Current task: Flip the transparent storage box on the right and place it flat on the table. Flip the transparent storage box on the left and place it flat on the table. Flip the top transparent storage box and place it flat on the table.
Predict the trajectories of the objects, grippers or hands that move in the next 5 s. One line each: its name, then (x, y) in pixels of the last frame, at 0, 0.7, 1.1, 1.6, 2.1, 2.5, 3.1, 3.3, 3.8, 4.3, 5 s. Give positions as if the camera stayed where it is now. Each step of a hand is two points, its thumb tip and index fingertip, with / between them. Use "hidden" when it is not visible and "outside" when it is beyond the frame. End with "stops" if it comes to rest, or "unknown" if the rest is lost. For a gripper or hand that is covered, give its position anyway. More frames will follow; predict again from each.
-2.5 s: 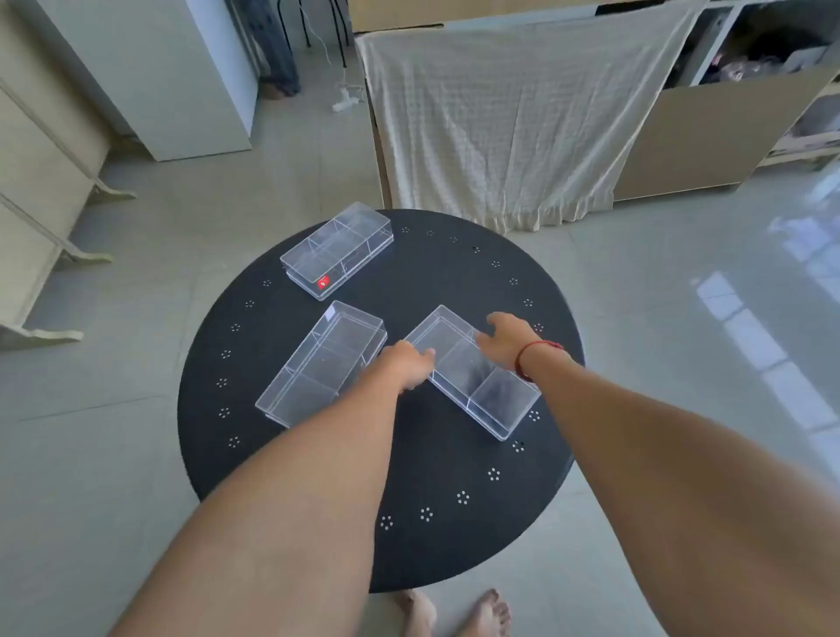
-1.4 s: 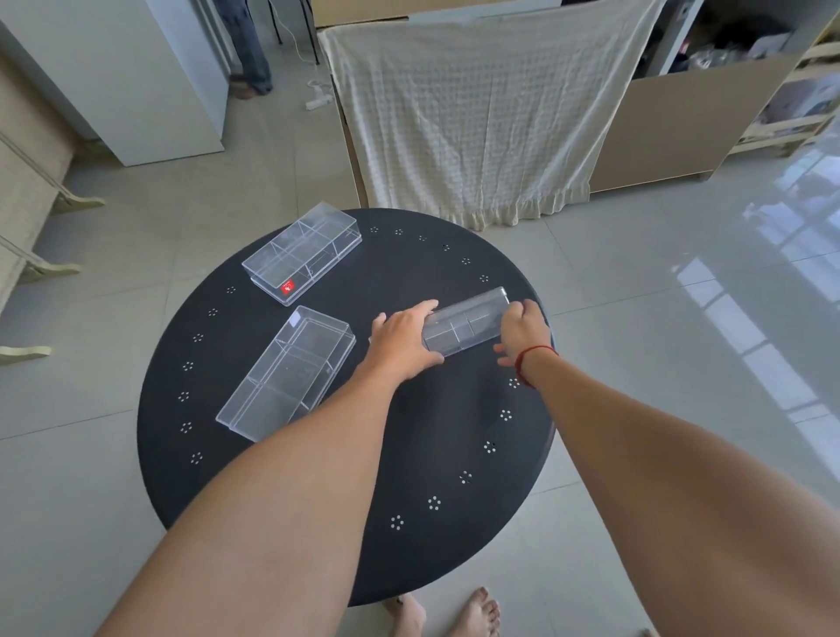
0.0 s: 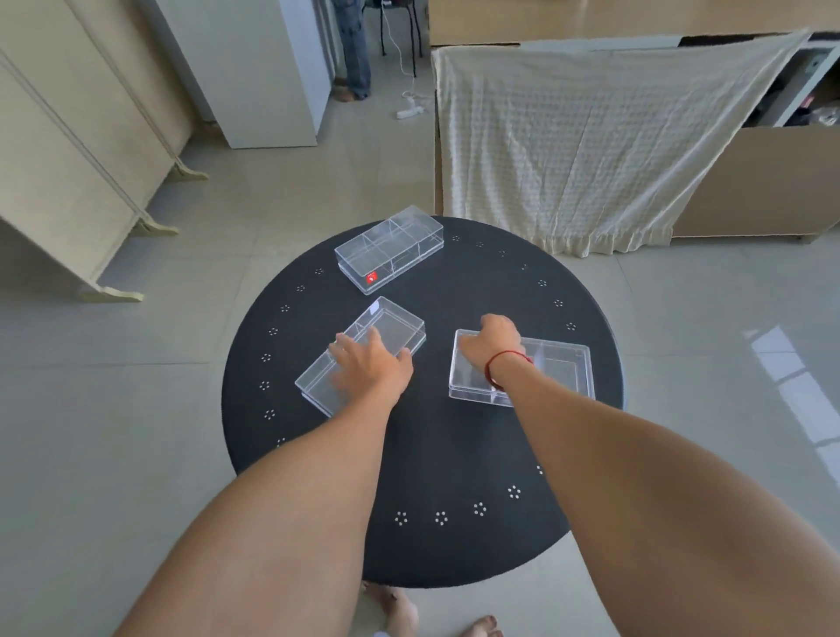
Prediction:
transparent storage box: (361, 355) (361, 344) (359, 348) (360, 333) (354, 344) (354, 382) (355, 394) (356, 386) stops
transparent storage box: (390, 248) (390, 248) (390, 248) (390, 248) (390, 248) (390, 248) (390, 248) (390, 248) (384, 243) (385, 244) (389, 291)
left hand: (401, 348)/(370, 327) (356, 339)/(347, 314) (334, 322)/(298, 328) (329, 309)/(291, 296) (320, 318)/(307, 325) (321, 363)/(288, 361) (338, 378)/(301, 356) (348, 342)/(322, 324) (355, 268)/(335, 267) (362, 257)/(327, 241) (359, 273)/(333, 275)
right hand: (465, 338)/(478, 333) (381, 320)/(420, 318) (381, 308)/(419, 327) (395, 290)/(430, 302) (390, 314)/(398, 333) (394, 362)/(404, 344) (386, 376)/(397, 341) (388, 332)/(404, 303) (397, 263)/(403, 245) (400, 246)/(402, 245) (412, 290)/(447, 274)

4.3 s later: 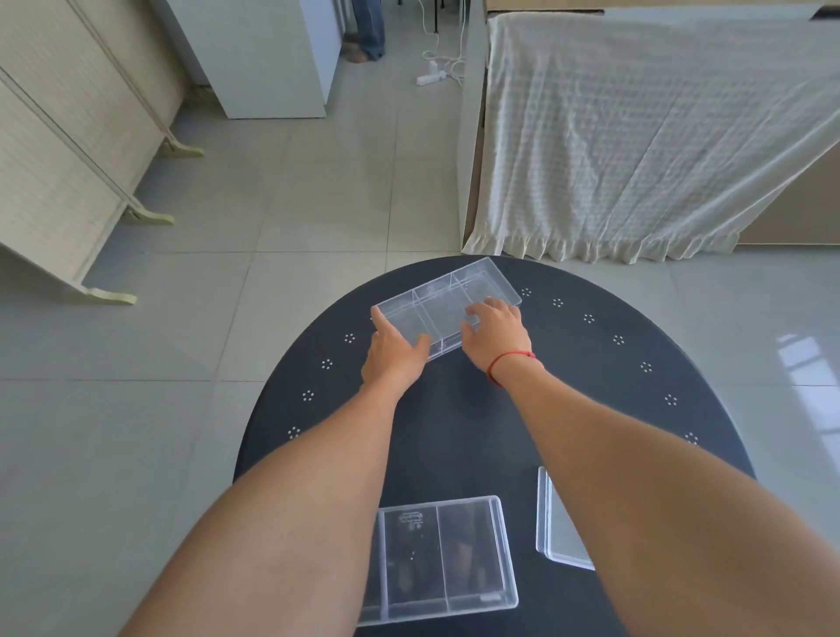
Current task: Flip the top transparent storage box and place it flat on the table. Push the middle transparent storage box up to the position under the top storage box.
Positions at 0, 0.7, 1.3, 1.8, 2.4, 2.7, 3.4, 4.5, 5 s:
transparent storage box: (559, 525) (559, 525) (559, 525) (559, 525) (559, 525) (559, 525) (559, 525) (642, 535) (649, 498)
transparent storage box: (445, 307) (454, 383) (444, 352) (446, 363) (451, 377) (450, 342) (440, 283) stops
left hand: (419, 335)/(370, 306) (419, 368)/(380, 359) (392, 326)/(363, 303) (390, 338)/(381, 346) (442, 395)/(414, 360) (437, 351)/(422, 326) (425, 288)/(411, 267) (629, 498)/(577, 442) (626, 487)/(576, 447)
right hand: (471, 323)/(470, 313) (491, 393)/(531, 360) (485, 310)/(513, 308) (495, 333)/(495, 345) (495, 391)/(499, 357) (480, 360)/(485, 327) (451, 291)/(474, 260) (701, 502)/(721, 472) (693, 511)/(737, 482)

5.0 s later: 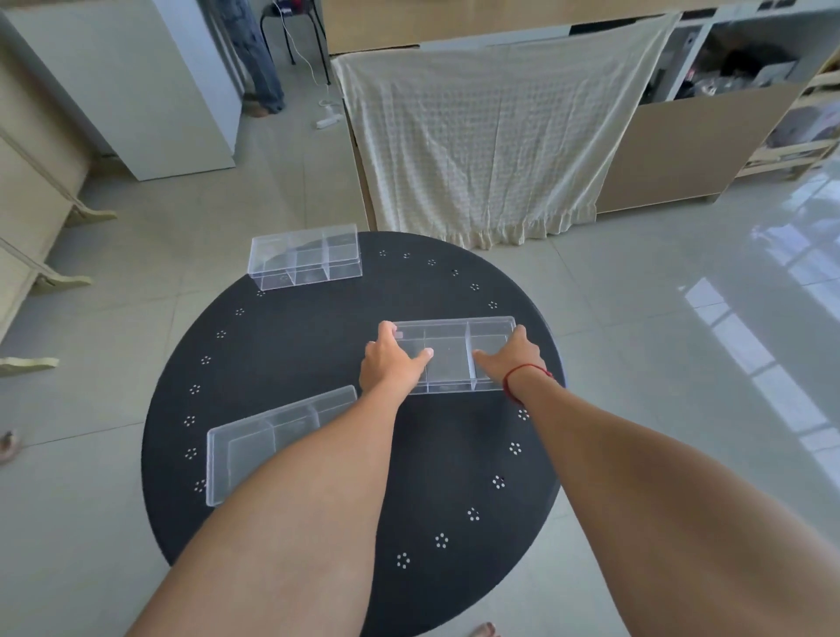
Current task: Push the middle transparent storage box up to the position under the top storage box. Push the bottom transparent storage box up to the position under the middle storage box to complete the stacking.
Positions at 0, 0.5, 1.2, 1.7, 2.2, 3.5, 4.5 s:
transparent storage box: (451, 355) (327, 330) (311, 320) (307, 300) (307, 295) stops
transparent storage box: (273, 436) (273, 436) (273, 436) (273, 436) (273, 436) (295, 404) (294, 357)
left hand: (428, 346)/(397, 331) (304, 323)/(277, 318) (299, 321)/(279, 308) (295, 304)/(277, 287) (296, 299)/(278, 284) (285, 389)/(226, 372) (294, 368)/(275, 345)
right hand: (477, 352)/(514, 333) (344, 322)/(387, 296) (326, 323)/(331, 307) (321, 303)/(327, 286) (321, 296)/(328, 274) (328, 396)/(346, 358) (324, 376)/(321, 347)

